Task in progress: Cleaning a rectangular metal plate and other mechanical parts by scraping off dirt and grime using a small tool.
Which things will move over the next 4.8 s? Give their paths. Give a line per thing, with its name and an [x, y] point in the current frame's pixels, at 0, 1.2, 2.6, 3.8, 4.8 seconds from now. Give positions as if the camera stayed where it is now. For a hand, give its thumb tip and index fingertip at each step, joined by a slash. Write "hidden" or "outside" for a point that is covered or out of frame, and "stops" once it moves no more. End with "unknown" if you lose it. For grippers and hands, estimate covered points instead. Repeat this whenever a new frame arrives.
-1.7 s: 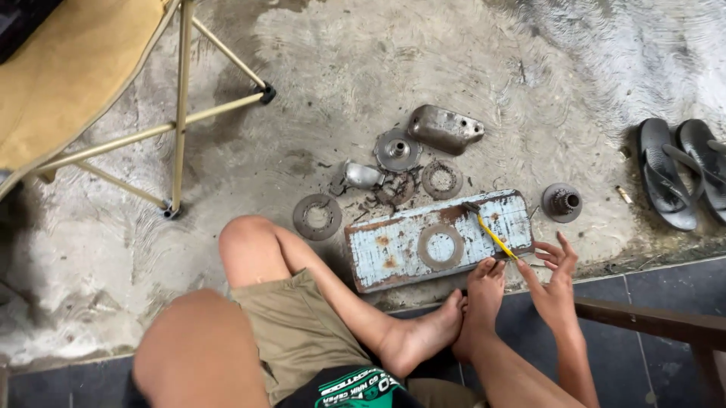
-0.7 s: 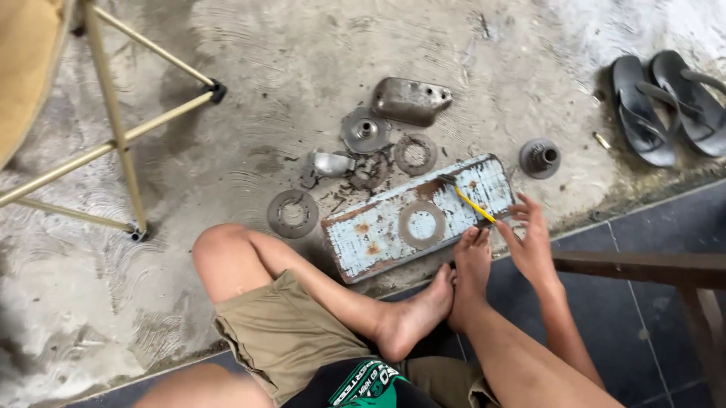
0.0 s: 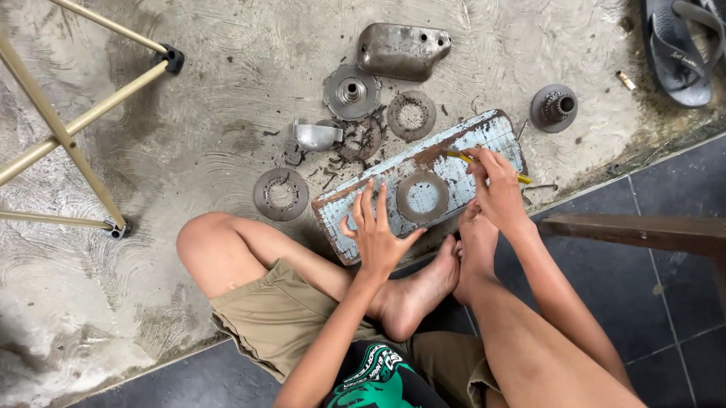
yellow-handled wire brush: [488, 165] [447, 178] [435, 179] [448, 163] [454, 161]
flat metal clutch ring: [422, 197] [416, 227] [413, 225] [419, 218] [424, 211]
left hand: [424, 227]/[386, 185] [427, 263]/[429, 231] [416, 258]/[427, 235] [420, 257]/[434, 232] [419, 258]/[435, 233]
right hand: [472, 167]/[464, 158] [398, 218]/[415, 202] [391, 229]/[396, 209] [399, 213]/[403, 190] [399, 196]/[408, 177]

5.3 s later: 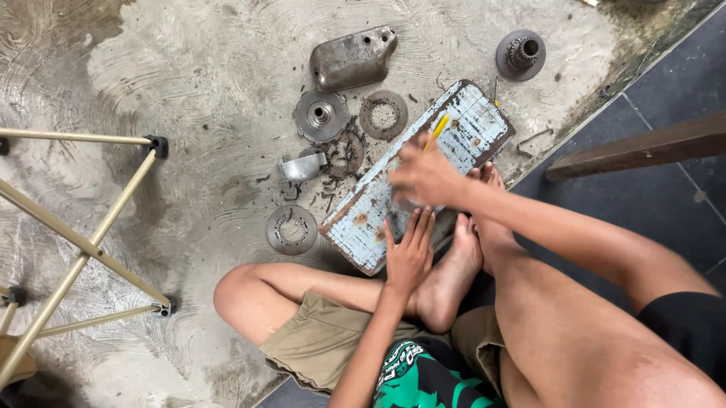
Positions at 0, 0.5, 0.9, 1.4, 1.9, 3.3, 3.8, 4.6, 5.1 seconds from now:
right hand: [388, 199]/[394, 178] [388, 214]/[392, 195] [390, 187]/[404, 170] [387, 205]/[394, 187] [390, 204]/[396, 190] [384, 209]/[385, 190] [378, 205]/[389, 185] [382, 183]/[396, 165] [379, 200]/[387, 182]

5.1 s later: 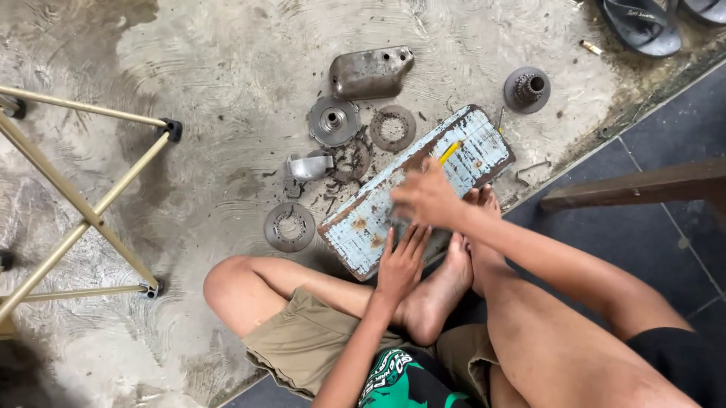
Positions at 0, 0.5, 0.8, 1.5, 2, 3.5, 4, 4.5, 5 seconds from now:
yellow-handled wire brush: [436, 164] [434, 175] [445, 160] [438, 161] [442, 159] [446, 177] [501, 194] [490, 194] [487, 198]
left hand: [420, 255]/[430, 227] [423, 254]/[433, 231] [423, 256]/[434, 229] [421, 253]/[432, 225] [422, 258]/[432, 228] [421, 256]/[431, 231] [423, 236]/[398, 197] [437, 239]/[402, 238] [428, 240]/[419, 222]
right hand: [388, 214]/[398, 197] [393, 223]/[404, 210] [394, 206]/[401, 186] [393, 210]/[402, 191] [395, 202]/[408, 188] [393, 219]/[406, 201] [476, 183]/[488, 191] [458, 191]/[475, 191] [450, 197]/[469, 195]

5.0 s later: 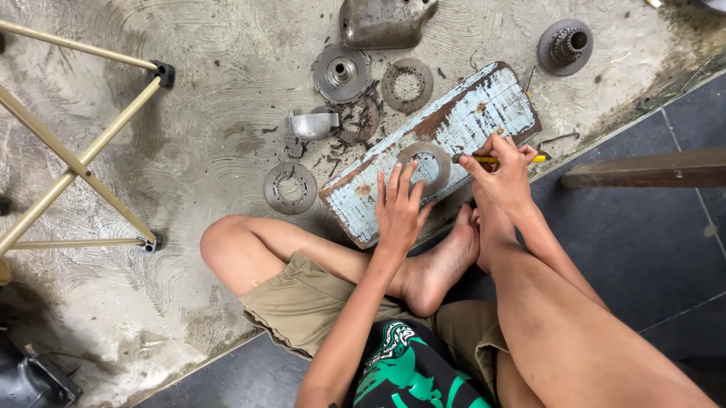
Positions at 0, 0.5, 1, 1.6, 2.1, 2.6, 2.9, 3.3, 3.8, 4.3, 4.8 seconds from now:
yellow-handled wire brush: [498, 160] [499, 160] [502, 159] [573, 144] [627, 133] [556, 131] [479, 150] [511, 141] [504, 113] [502, 117] [501, 120]
flat metal clutch ring: [423, 169] [404, 191] [395, 210] [380, 196] stops
rusty light-blue rectangular plate: [429, 153] [429, 153] [429, 153] [428, 154] [453, 136] stops
dark oblong metal pan: [386, 20] [386, 20] [386, 20] [386, 20] [386, 20] [386, 20] [386, 20] [386, 20] [386, 20] [373, 24] [372, 28]
left hand: [431, 202]/[422, 183] [410, 218]/[397, 203] [405, 229]/[394, 222] [333, 225]/[321, 212] [368, 209]/[350, 194] [409, 219]/[388, 192] [409, 214]/[383, 188] [410, 213]/[376, 186] [405, 218]/[371, 183] [417, 213]/[373, 173] [423, 222]/[370, 190]
right hand: [458, 157]/[479, 156] [458, 158]/[480, 157] [462, 154]/[483, 153] [513, 123]/[538, 116] [542, 95]/[567, 102] [498, 120]/[533, 112] [432, 157]/[449, 146] [469, 128]/[485, 124] [472, 106]/[500, 84] [388, 59]/outside [391, 54]/outside

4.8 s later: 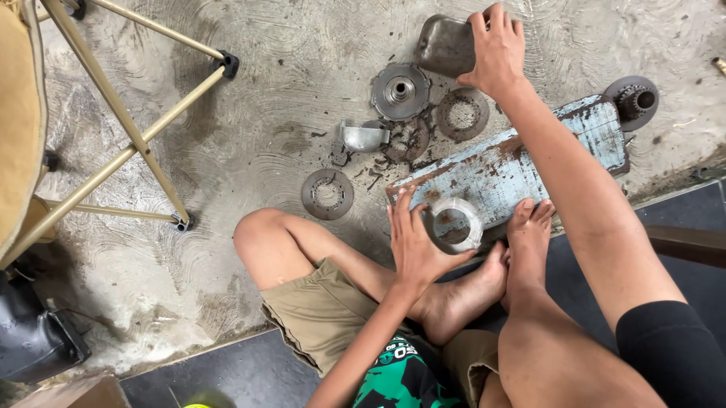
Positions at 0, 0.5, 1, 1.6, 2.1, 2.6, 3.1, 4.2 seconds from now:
yellow-handled wire brush: [580, 164] [578, 168] [578, 168] [593, 157] [552, 178] [541, 177] [513, 174] [498, 170]
flat metal clutch ring: [454, 224] [403, 239] [471, 203] [465, 201] [468, 198] [473, 209] [469, 216] [466, 214]
dark oblong metal pan: [456, 46] [464, 177] [466, 189] stops
left hand: [473, 249]/[425, 207] [431, 268]/[376, 220] [482, 233]/[451, 181] [436, 236]/[429, 233] [462, 222]/[468, 229] [469, 229]/[471, 239] [460, 228]/[464, 236] [456, 230]/[461, 222]
right hand: [463, 73]/[475, 17] [484, 197]/[463, 145] [536, 178]/[577, 127] [558, 153]/[571, 152] [493, 183]/[513, 169] [459, 206]/[489, 190] [440, 213]/[461, 204] [428, 209]/[443, 202]

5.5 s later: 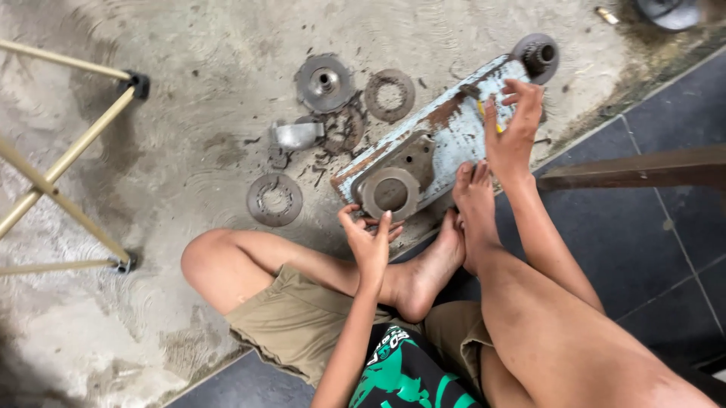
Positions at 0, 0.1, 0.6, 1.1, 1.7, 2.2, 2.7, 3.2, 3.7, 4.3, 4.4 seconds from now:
yellow-handled wire brush: [485, 114] [494, 128] stops
flat metal clutch ring: [390, 194] [388, 195] [393, 191] [393, 191] [402, 198] [403, 191] [403, 187] stops
small yellow scraper knife: hidden hidden hidden [605, 99] [419, 194] [392, 186] [388, 184] [388, 182] stops
left hand: [387, 215]/[357, 206] [383, 213]/[357, 208] [381, 207]/[363, 201] [398, 209]/[344, 191] [411, 226]/[378, 190] [415, 218]/[385, 194] [411, 213]/[385, 192] stops
right hand: [488, 99]/[505, 79] [543, 95]/[563, 77] [545, 117]/[549, 117] [608, 91]/[622, 82] [429, 202]/[415, 183] [418, 204]/[402, 191] [410, 200]/[398, 189] [411, 199]/[398, 188] [410, 200]/[399, 190] [410, 198]/[393, 183] [413, 199]/[395, 183]

